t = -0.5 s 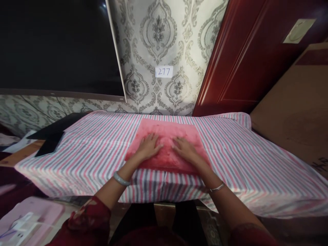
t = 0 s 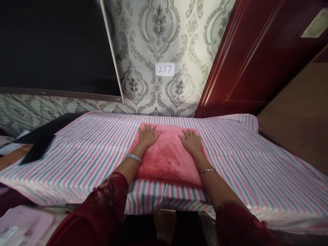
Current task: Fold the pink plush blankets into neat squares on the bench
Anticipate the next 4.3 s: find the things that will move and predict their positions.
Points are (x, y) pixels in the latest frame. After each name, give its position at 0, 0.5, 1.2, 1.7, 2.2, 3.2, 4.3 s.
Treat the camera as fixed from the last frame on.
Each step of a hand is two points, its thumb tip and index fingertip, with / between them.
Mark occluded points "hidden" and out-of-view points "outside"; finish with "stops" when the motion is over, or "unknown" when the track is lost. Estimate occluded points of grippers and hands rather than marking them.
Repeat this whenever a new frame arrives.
left hand: (159, 133)/(155, 127) (159, 134)/(155, 127) (176, 172)/(176, 156) (174, 174)/(175, 157) (171, 171)/(171, 155) (153, 164)/(151, 149) (195, 141)/(198, 134)
right hand: (181, 135)/(182, 131) (180, 136)/(182, 132) (166, 136)/(162, 131) (161, 134)/(161, 128) (159, 134)/(158, 128) (143, 131)/(144, 125) (176, 162)/(175, 149)

